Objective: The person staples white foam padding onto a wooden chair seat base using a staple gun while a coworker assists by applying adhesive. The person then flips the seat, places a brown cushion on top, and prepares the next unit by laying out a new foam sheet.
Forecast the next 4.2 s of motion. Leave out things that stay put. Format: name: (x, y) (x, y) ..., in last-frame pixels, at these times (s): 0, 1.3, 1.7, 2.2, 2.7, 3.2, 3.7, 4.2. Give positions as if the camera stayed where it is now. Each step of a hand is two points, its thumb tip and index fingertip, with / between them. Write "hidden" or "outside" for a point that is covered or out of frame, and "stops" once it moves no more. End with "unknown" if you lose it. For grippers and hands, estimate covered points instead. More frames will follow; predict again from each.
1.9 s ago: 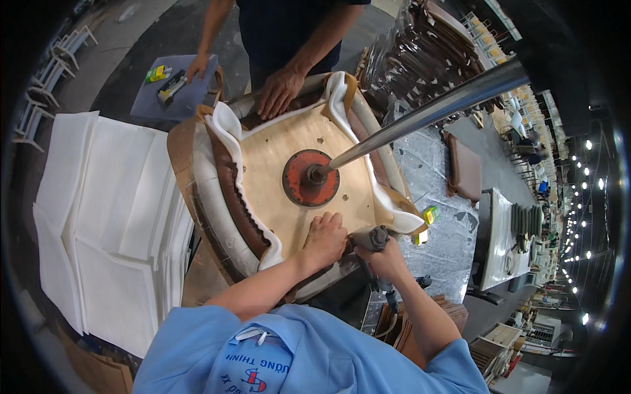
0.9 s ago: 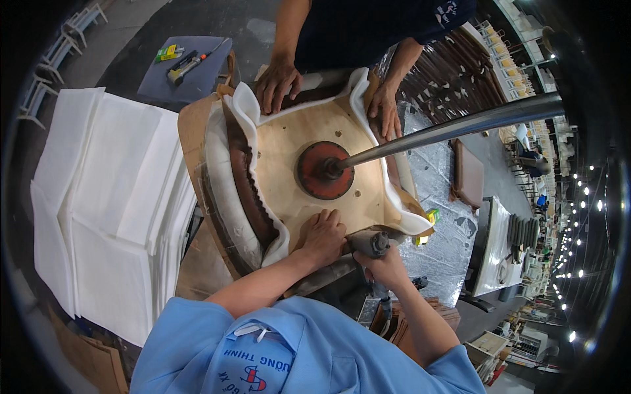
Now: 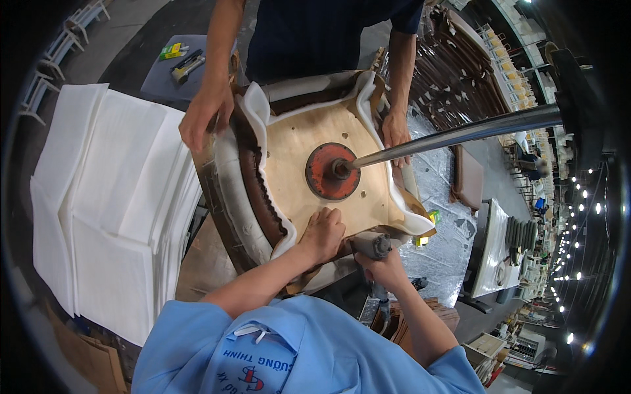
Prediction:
pneumatic staple gun: (376, 252) (382, 288) (407, 264) (405, 268) (400, 269) stops
brown upholstered chair seat: (327, 175) (456, 225) (429, 203) (449, 211) (390, 239) (352, 211) (378, 238) (410, 263)
left hand: (340, 236)/(340, 235) (326, 278)/(338, 246) (324, 279)/(335, 248) (333, 279)/(340, 252) (268, 223)/(257, 200) (259, 221)/(257, 201) (255, 215)/(256, 196) (257, 208)/(256, 183)
right hand: (356, 256)/(359, 251) (380, 281)/(389, 281) (405, 266)/(417, 260) (401, 243)/(411, 242) (413, 199)/(418, 199) (414, 208)/(412, 209) (410, 211)/(409, 212) (423, 225)/(410, 220)

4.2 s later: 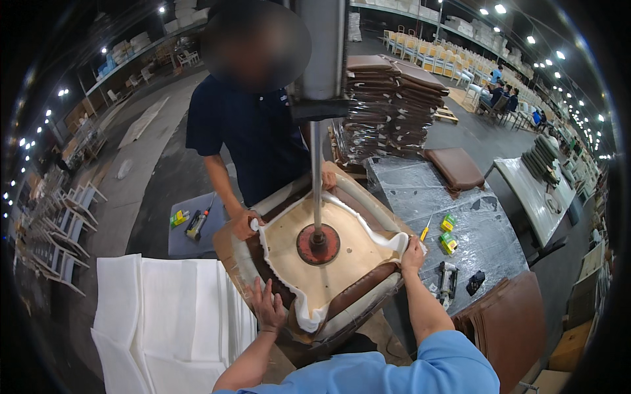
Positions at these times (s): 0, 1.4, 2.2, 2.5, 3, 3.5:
brown upholstered chair seat: (320, 248) (434, 217) stops
grey padded seat mold: (318, 256) (307, 257) (317, 255) (316, 255) (316, 271) (322, 267)
brown leather sheet with tan backing: (505, 327) (530, 301) (510, 298) (502, 297) stops
left hand: (278, 292)/(270, 277) (365, 314)/(364, 292) (392, 284)/(387, 270) (404, 271)/(393, 254) (405, 275)/(395, 258) (488, 239)/(485, 202)
right hand: (413, 233)/(406, 239) (498, 299)/(500, 297) (512, 299)/(516, 304) (516, 297)/(519, 303) (521, 295)/(523, 303) (527, 298)/(527, 307)

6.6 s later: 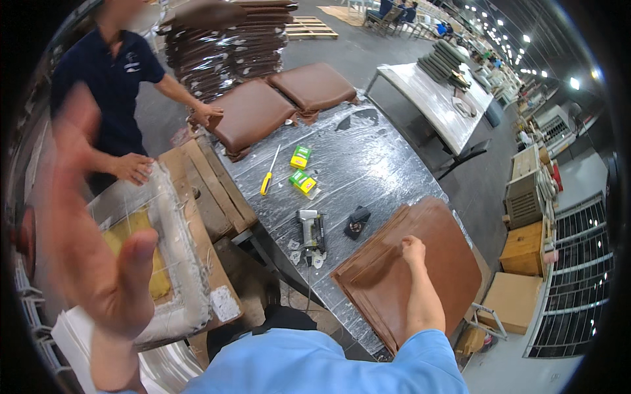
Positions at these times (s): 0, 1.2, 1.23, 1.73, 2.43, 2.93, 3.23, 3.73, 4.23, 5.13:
grey padded seat mold: (143, 256) (125, 271) (125, 271) (111, 290) (111, 290) (111, 290) (111, 290) (111, 290) (111, 290) hidden
brown leather sheet with tan backing: (419, 271) (391, 271) (392, 273) (242, 362) hidden outside (112, 291) (132, 271) (123, 274) (122, 293)
left hand: (158, 227)/(129, 163) (182, 331)/(165, 315) (181, 332)/(165, 316) (188, 338)/(161, 320) unknown
right hand: (401, 239)/(402, 235) (446, 236)/(450, 244) (451, 235)/(454, 244) (373, 323)/(368, 318) (316, 390)/(289, 386) (216, 293)/(223, 286) (112, 166)/(115, 160) (111, 150)/(110, 137) (209, 225)/(216, 228) (192, 226)/(197, 215)

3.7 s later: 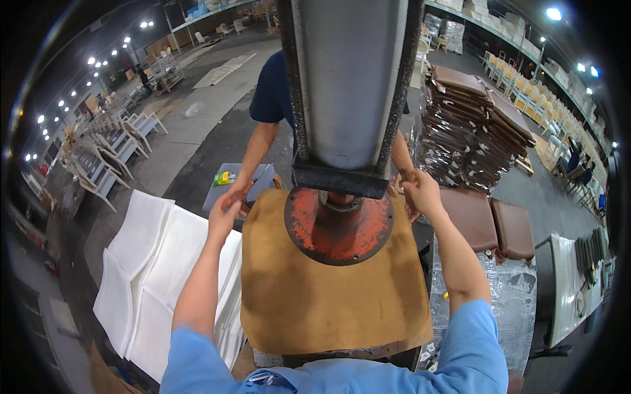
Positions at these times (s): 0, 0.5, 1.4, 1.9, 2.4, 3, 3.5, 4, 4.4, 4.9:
brown leather sheet with tan backing: (333, 281) (339, 277) (331, 273) (328, 250) (343, 284) stops
plywood seat base with white foam: (138, 227) (138, 227) (138, 227) (138, 227) (115, 302) (114, 300) (113, 303) (98, 293) (116, 297) (84, 298)
left hand: (242, 200)/(232, 189) (253, 315)/(251, 313) (251, 322)/(253, 323) (217, 318)/(217, 317) (145, 303)/(127, 298) (136, 303)/(125, 294) (134, 306)/(122, 293) (97, 318)/(90, 309) (103, 292)/(97, 286) (61, 321)/(54, 309)
right hand: (403, 183)/(408, 172) (424, 303)/(426, 308) (419, 297)/(426, 292) (280, 334)/(277, 321) (287, 346)/(288, 328) (273, 351)/(277, 324) (271, 343)/(274, 319) (271, 345)/(273, 324) (272, 347)/(272, 327) (264, 309)/(262, 296)

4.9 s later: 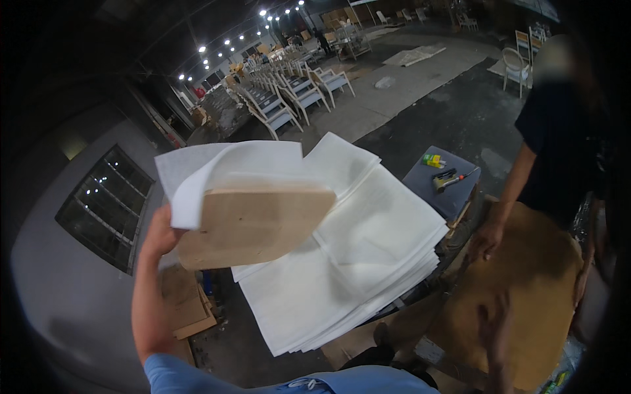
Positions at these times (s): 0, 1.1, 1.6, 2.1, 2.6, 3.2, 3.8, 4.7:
plywood seat base with white foam: (251, 212) (184, 266) (324, 183) (522, 337) (576, 331) (583, 302) (565, 308) (557, 302)
left hand: (196, 223)/(192, 206) (204, 121)/(197, 105) (293, 230)/(310, 220) (370, 259)/(399, 252) (430, 286)/(446, 281) (462, 282)/(465, 275) (463, 313)/(457, 299) (456, 314)/(450, 294)
right hand: (480, 309)/(490, 295) (349, 246)/(358, 237) (484, 26)/(468, 52) (569, 291)/(567, 276) (576, 309)/(574, 294) (553, 349)/(554, 339) (552, 348)/(552, 341) (544, 353)/(557, 340)

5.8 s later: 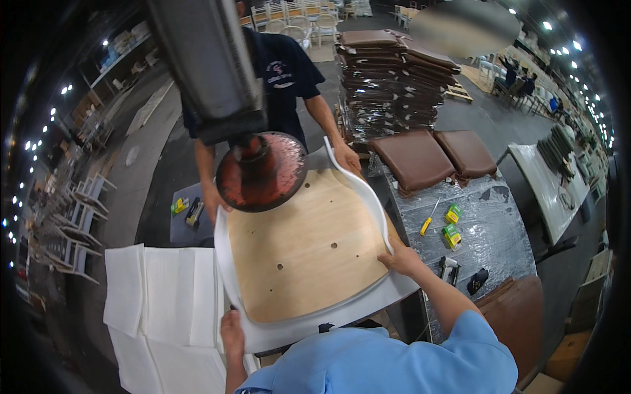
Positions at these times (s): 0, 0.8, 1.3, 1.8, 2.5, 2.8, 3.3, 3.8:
brown leather sheet with tan backing: (394, 234) (374, 201) (298, 243) (230, 277) (366, 193) (366, 195) (368, 191) (364, 187)
left hand: (240, 310)/(229, 300) (229, 294)/(235, 299) (239, 291)/(239, 296) (240, 289)/(240, 299) (237, 288)/(235, 295) (237, 288)/(236, 295) (231, 286)/(233, 290) (232, 286)/(235, 292)
right hand: (377, 257)/(388, 234) (377, 222)/(377, 229) (378, 224)/(383, 228) stops

